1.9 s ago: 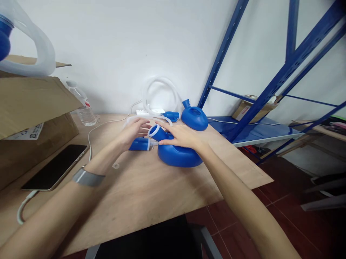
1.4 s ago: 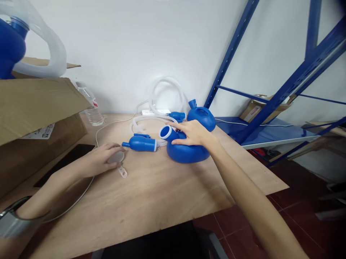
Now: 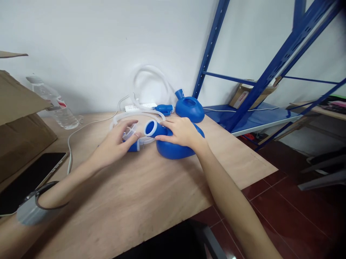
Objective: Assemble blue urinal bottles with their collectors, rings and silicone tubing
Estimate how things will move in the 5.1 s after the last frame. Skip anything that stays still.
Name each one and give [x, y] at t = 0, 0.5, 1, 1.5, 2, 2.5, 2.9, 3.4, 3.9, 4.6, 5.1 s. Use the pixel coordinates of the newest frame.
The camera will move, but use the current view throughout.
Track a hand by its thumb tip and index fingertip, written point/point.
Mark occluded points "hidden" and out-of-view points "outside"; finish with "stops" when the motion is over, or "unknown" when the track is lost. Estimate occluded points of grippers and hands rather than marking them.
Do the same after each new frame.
blue collector cup: [131, 147] [110, 142] [114, 146] [131, 153] [129, 155] [132, 159] [131, 156] [129, 163] stops
translucent lid with strap: [129, 133] [130, 138] [102, 129] [121, 142] [116, 141] [118, 147] [117, 142] [107, 152] [109, 152] stops
left hand: [140, 132]/[139, 122] [139, 148]/[143, 136] [117, 131]/[118, 114] [140, 152]/[142, 129] [136, 145]/[136, 129] [135, 148]/[139, 134] [134, 147]/[132, 127] [130, 155]/[139, 138] [128, 149]/[129, 144] [130, 150]/[131, 146] [130, 150]/[134, 142]
right hand: [154, 137]/[161, 127] [154, 133]/[152, 121] [123, 160]/[129, 124] [122, 177]/[135, 125] [120, 177]/[147, 124] [122, 178]/[150, 123] [121, 176]/[148, 120] [118, 185]/[131, 132] [119, 185]/[133, 128] [120, 184]/[133, 128] [120, 183]/[135, 140]

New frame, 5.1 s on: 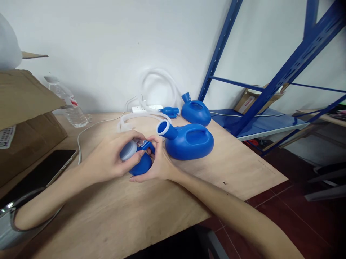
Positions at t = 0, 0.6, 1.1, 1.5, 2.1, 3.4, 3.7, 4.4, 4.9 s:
blue collector cup: [140, 161] [139, 162] [136, 160] [138, 162] [142, 165] [132, 174] stops
translucent lid with strap: [128, 150] [128, 153] hidden hidden hidden [110, 177] [110, 176] [107, 183] [109, 180]
left hand: [142, 151]/[146, 143] [139, 149]/[143, 148] [143, 160]/[139, 149] unknown
right hand: [130, 184]/[144, 141] [130, 183]/[145, 142] [126, 182]/[144, 143] [129, 184]/[143, 144] [131, 186]/[143, 146] [128, 196]/[135, 158] [127, 196]/[135, 157] [126, 193]/[132, 155] [126, 192]/[137, 135]

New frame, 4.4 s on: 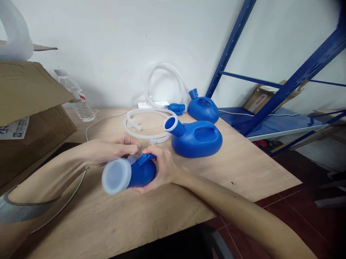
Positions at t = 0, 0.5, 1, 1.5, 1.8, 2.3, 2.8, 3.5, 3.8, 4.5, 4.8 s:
blue collector cup: [139, 171] [140, 169] [138, 169] [144, 163] [144, 164] [147, 169] [149, 169] [159, 159] [151, 165] [150, 161] [153, 161]
translucent lid with strap: [116, 176] [118, 174] [115, 177] [126, 164] [124, 166] [126, 179] [129, 179] [148, 169] [133, 178] [132, 165] [135, 165]
left hand: [143, 156]/[126, 157] [144, 148]/[136, 155] [140, 150]/[127, 159] [152, 139]/[144, 149] [152, 148]/[139, 154] [152, 155]/[138, 162] [152, 158]/[146, 162] [157, 146]/[150, 158] [160, 152]/[153, 160] [155, 143]/[148, 144] [156, 143]/[151, 144]
right hand: [132, 187]/[140, 150] [133, 187]/[145, 130] [133, 196]/[135, 132] [145, 146]/[135, 137] [159, 136]/[139, 147] [163, 140]/[139, 144] [149, 143]/[143, 152] [159, 134]/[147, 147] [153, 136]/[146, 152] unknown

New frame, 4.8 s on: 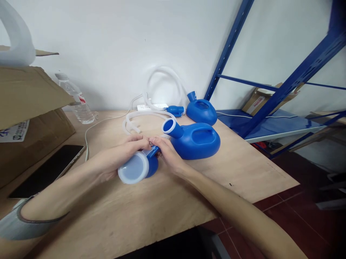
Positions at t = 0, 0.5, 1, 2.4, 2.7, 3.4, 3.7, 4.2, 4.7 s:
blue collector cup: [150, 163] [148, 162] [145, 162] [151, 153] [152, 152] [156, 156] [154, 154] [137, 146] [121, 142]
translucent lid with strap: [133, 168] [130, 164] [127, 165] hidden hidden hidden hidden [135, 124] [139, 134]
left hand: [154, 146]/[149, 146] [153, 148]/[146, 145] [152, 149]/[142, 152] [156, 160]/[154, 140] [158, 160]/[152, 143] [162, 151]/[150, 149] [156, 149]/[147, 147] [147, 137]/[121, 103] [123, 146]/[122, 126]
right hand: [149, 137]/[145, 146] [148, 140]/[144, 145] [150, 141]/[150, 150] [151, 133]/[151, 140] [153, 133]/[149, 140] [154, 134]/[154, 142] [152, 134]/[153, 141] [156, 132]/[150, 138] [137, 152]/[133, 148]

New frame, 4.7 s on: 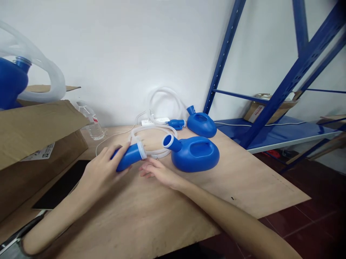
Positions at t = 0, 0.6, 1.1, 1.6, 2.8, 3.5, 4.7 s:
blue urinal bottle: [194, 153] [193, 156] [195, 163] [197, 165] [196, 161] stops
blue collector cup: [127, 157] [119, 164] [111, 162] stops
translucent lid with strap: [142, 150] [132, 161] [130, 159] stops
silicone tubing with cap: [153, 140] [153, 140] [150, 140] [149, 139] [195, 118] [194, 119] [151, 132]
left hand: [128, 160]/[128, 142] [124, 167]/[122, 154] [148, 160]/[151, 152] [143, 136]/[140, 135] [172, 149]/[174, 142] [172, 149]/[173, 141] [176, 150]/[175, 135]
right hand: [140, 165]/[137, 162] [171, 148]/[168, 132] [169, 159]/[169, 144] [168, 163]/[166, 146] [178, 138]/[172, 129] [177, 135]/[174, 137] [181, 121]/[175, 133]

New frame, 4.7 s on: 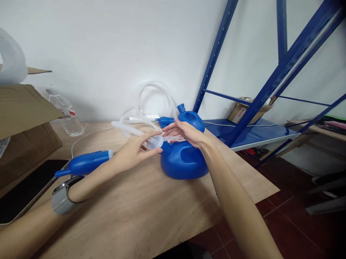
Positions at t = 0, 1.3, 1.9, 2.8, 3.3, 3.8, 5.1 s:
silicone tubing with cap: [135, 128] [132, 139] [134, 136] [133, 138] [133, 138] [124, 137] [128, 137]
left hand: [163, 148]/[164, 132] [170, 151]/[167, 128] [170, 150]/[170, 133] [170, 150]/[170, 138] [169, 150]/[165, 125] [170, 153]/[172, 143] [170, 153]/[172, 144]
right hand: [170, 118]/[163, 131] [166, 136]/[162, 130] [171, 139]/[169, 137] [169, 144]/[171, 142] [166, 142]/[174, 146] [167, 142]/[178, 143] [175, 148]/[177, 146]

